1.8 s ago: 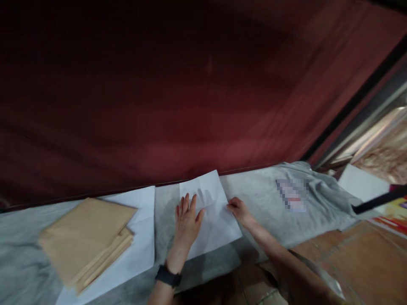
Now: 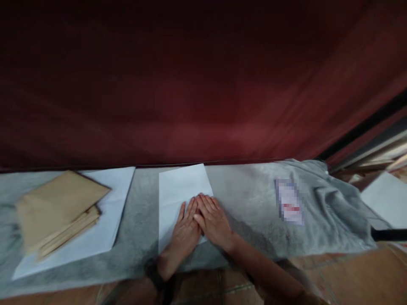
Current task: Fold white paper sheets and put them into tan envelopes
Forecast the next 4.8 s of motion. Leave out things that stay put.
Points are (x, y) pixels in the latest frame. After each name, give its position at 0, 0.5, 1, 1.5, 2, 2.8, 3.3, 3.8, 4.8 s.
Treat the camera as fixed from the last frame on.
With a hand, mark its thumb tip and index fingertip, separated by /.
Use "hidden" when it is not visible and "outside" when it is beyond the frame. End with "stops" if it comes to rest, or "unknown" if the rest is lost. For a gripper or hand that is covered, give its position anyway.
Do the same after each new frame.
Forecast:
white paper sheet: (186, 206) (191, 204) (190, 205) (190, 206) (193, 205) stops
left hand: (198, 222)/(203, 204) (207, 223)/(203, 205) (205, 224)/(204, 207) (187, 213)/(183, 197) (181, 209)/(183, 194) (204, 216)/(203, 199) (185, 212)/(182, 196) (189, 217)/(187, 199) (193, 208)/(193, 193)
right hand: (196, 216)/(196, 199) (213, 209)/(214, 193) (202, 213)/(199, 198) (207, 206)/(209, 191) (216, 197)/(216, 190) (213, 200)/(212, 190) (200, 212)/(203, 196) (206, 211)/(211, 194) (206, 210)/(206, 196)

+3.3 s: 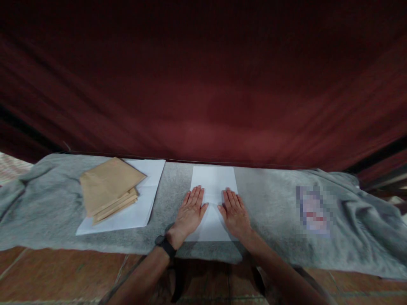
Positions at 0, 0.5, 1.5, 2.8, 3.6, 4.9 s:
left hand: (206, 206)/(204, 191) (210, 210)/(209, 193) (214, 202)/(214, 189) (204, 182)/(201, 172) (213, 208)/(213, 192) (210, 226)/(206, 205)
right hand: (220, 208)/(224, 193) (226, 208)/(230, 193) (226, 206)/(226, 193) (227, 186)/(231, 176) (222, 210)/(224, 194) (225, 223)/(229, 204)

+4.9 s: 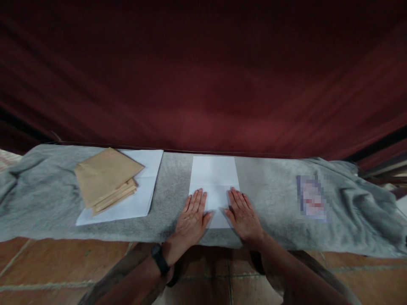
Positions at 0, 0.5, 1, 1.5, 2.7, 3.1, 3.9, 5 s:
left hand: (210, 214)/(206, 195) (199, 204)/(195, 189) (216, 203)/(217, 188) (209, 197)/(205, 183) (211, 184)/(213, 172) (210, 177)/(211, 166) (200, 175)/(195, 165) (205, 199)/(203, 184)
right hand: (225, 211)/(229, 193) (233, 205)/(237, 189) (219, 202)/(219, 188) (226, 198)/(230, 184) (214, 184)/(214, 174) (213, 177)/(213, 169) (225, 177)/(231, 168) (218, 191)/(222, 178)

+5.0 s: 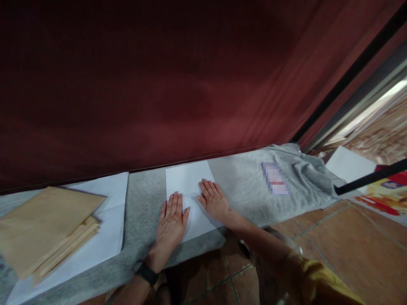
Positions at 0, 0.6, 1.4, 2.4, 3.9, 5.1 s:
left hand: (187, 210)/(181, 196) (183, 209)/(179, 196) (184, 217)/(178, 201) (187, 201)/(181, 189) (195, 211)/(185, 196) (203, 214)/(196, 198)
right hand: (198, 198)/(200, 184) (203, 198)/(204, 186) (207, 200)/(209, 185) (196, 194)/(198, 181) (206, 199)/(208, 184) (208, 203)/(208, 188)

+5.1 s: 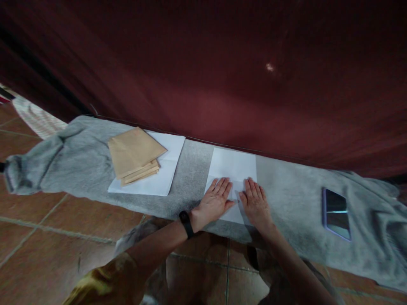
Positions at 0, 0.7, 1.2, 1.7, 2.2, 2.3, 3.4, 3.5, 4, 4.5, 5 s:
left hand: (234, 202)/(232, 185) (228, 188)/(232, 175) (220, 176)/(218, 164) (232, 178)/(235, 168) (224, 173)/(224, 161) (223, 173)/(223, 160) (221, 170)/(217, 159) (219, 169)/(216, 159) (232, 179)/(234, 169) (224, 173)/(221, 162) (225, 172)/(224, 162)
right hand: (241, 195)/(245, 181) (235, 191)/(238, 177) (244, 185)/(249, 174) (234, 179)/(236, 169) (238, 178)/(242, 168) (239, 179)/(243, 168) (243, 178)/(250, 169) (245, 178)/(253, 170) (237, 179)/(239, 169) (241, 178)/(247, 169) (239, 179)/(244, 168)

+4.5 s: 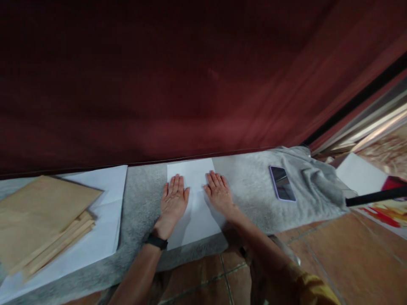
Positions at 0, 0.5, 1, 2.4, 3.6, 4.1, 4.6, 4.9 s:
white paper sheet: (193, 199) (194, 200) (193, 199) (195, 197) (198, 198) (194, 185) (200, 190) (198, 196)
left hand: (186, 190)/(181, 178) (186, 188)/(183, 177) (201, 179)/(198, 169) (208, 229)/(208, 209) (179, 214)/(177, 200) (165, 210)/(173, 195) (174, 205)/(171, 214) (173, 208)/(171, 217)
right hand: (205, 187)/(208, 175) (203, 189)/(204, 176) (201, 191)/(201, 179) (210, 202)/(207, 189) (231, 208)/(217, 194) (224, 196)/(218, 195) (223, 191)/(222, 185) (223, 195)/(221, 181)

